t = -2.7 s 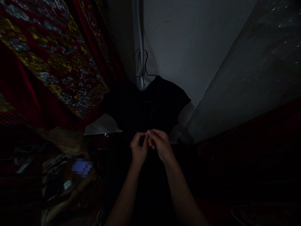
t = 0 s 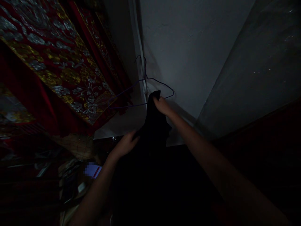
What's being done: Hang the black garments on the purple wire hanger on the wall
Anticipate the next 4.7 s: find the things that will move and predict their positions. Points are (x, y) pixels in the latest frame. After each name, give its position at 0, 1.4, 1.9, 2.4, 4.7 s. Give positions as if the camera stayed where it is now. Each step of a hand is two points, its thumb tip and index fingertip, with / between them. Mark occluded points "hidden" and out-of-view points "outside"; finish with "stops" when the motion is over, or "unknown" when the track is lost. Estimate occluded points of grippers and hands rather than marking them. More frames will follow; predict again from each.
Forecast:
black short-sleeved dress: (150, 141) (154, 136) (154, 135) (169, 135) (151, 135)
purple wire hanger: (145, 85) (147, 80) (146, 79) (167, 68) (146, 82)
left hand: (140, 137)/(143, 133) (119, 92)/(121, 94) (123, 92)/(122, 90) (135, 80)/(135, 79) (144, 71)/(146, 77)
right hand: (151, 96)/(152, 101) (185, 86)/(187, 88) unknown

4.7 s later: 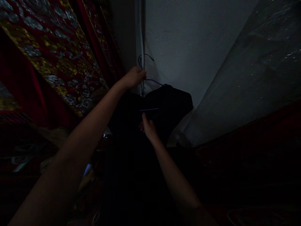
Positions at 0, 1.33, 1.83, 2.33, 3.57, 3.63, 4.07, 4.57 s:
black short-sleeved dress: (143, 135) (142, 135) (142, 135) (145, 136) (135, 135) (136, 135) (145, 157) (149, 146)
left hand: (143, 72)/(145, 78) (145, 140)/(147, 138) (143, 144)/(141, 137) (144, 144)/(145, 144) unknown
right hand: (142, 114)/(139, 128) (149, 125)/(149, 134) (146, 132)/(145, 141) (144, 134)/(142, 141) (143, 120)/(142, 128) (144, 122)/(143, 129) (141, 139)/(142, 129) (159, 100)/(153, 98)

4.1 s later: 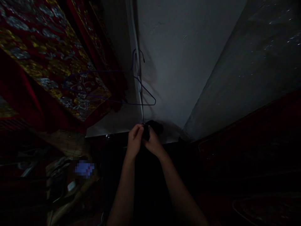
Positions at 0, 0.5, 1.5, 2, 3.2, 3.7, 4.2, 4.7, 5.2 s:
black short-sleeved dress: (147, 154) (151, 143) (145, 141) (146, 136) (148, 121) (138, 144) (148, 129) (145, 135) (139, 133)
purple wire hanger: (132, 83) (132, 83) (144, 80) (141, 79) (123, 78) (134, 103) (157, 71) (142, 77) (142, 78)
left hand: (142, 127)/(144, 130) (145, 142)/(147, 139) (121, 104)/(120, 106) (117, 94)/(122, 90) (118, 88)/(120, 83) (152, 107)/(150, 103) (105, 104)/(119, 108) (121, 123)/(118, 119) (131, 132)/(129, 128)
right hand: (142, 136)/(143, 127) (158, 96)/(151, 94) (155, 106)/(159, 110) (180, 92)/(182, 81) (191, 59)/(167, 71) (154, 105)/(153, 99) (185, 90)/(185, 94) (178, 94)/(177, 94) (145, 128)/(145, 136)

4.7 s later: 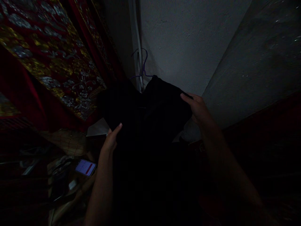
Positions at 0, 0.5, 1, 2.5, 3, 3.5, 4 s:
black short-sleeved dress: (146, 135) (140, 133) (138, 132) (137, 132) (145, 149) (147, 150) (142, 148)
left hand: (122, 123)/(118, 119) (132, 132)/(130, 128) (127, 131)/(107, 125) (97, 94)/(101, 92) (125, 128)/(125, 129) (144, 133)/(147, 130) (120, 127)/(119, 133)
right hand: (180, 94)/(178, 95) (147, 128)/(146, 137) (145, 132)/(147, 140) (144, 119)/(145, 126) (147, 131)/(149, 136) (150, 116)/(148, 116) (159, 105)/(163, 108)

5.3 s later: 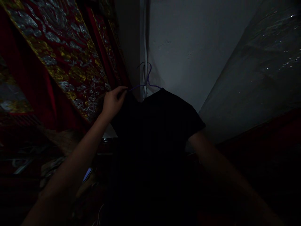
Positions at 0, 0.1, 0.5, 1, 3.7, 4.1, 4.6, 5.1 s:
black short-sleeved dress: (151, 144) (151, 143) (156, 137) (135, 157) (151, 138) (147, 143) (146, 144) (143, 143)
purple wire hanger: (147, 87) (149, 86) (160, 74) (142, 110) (147, 87) stops
left hand: (126, 93)/(129, 91) (124, 91)/(122, 93) (133, 88)/(134, 83) (142, 115)/(139, 122) (147, 79)/(146, 85) (136, 132)/(132, 125) (132, 140)/(131, 136) (139, 142)/(138, 136)

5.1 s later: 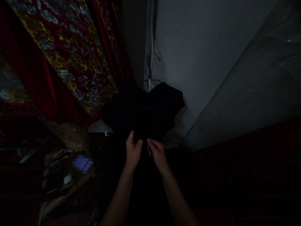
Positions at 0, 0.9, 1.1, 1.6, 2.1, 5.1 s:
black short-sleeved dress: (145, 138) (146, 134) (147, 133) (145, 132) (146, 150) (147, 137)
left hand: (142, 137)/(140, 131) (146, 145)/(148, 145) (148, 133)/(148, 129) (133, 84)/(132, 87) (123, 123)/(124, 124) (124, 85)/(123, 86)
right hand: (148, 138)/(148, 149) (154, 105)/(154, 112) (151, 95)/(149, 105) (149, 106)/(148, 116) (149, 133)/(150, 142) (187, 96)/(172, 102)

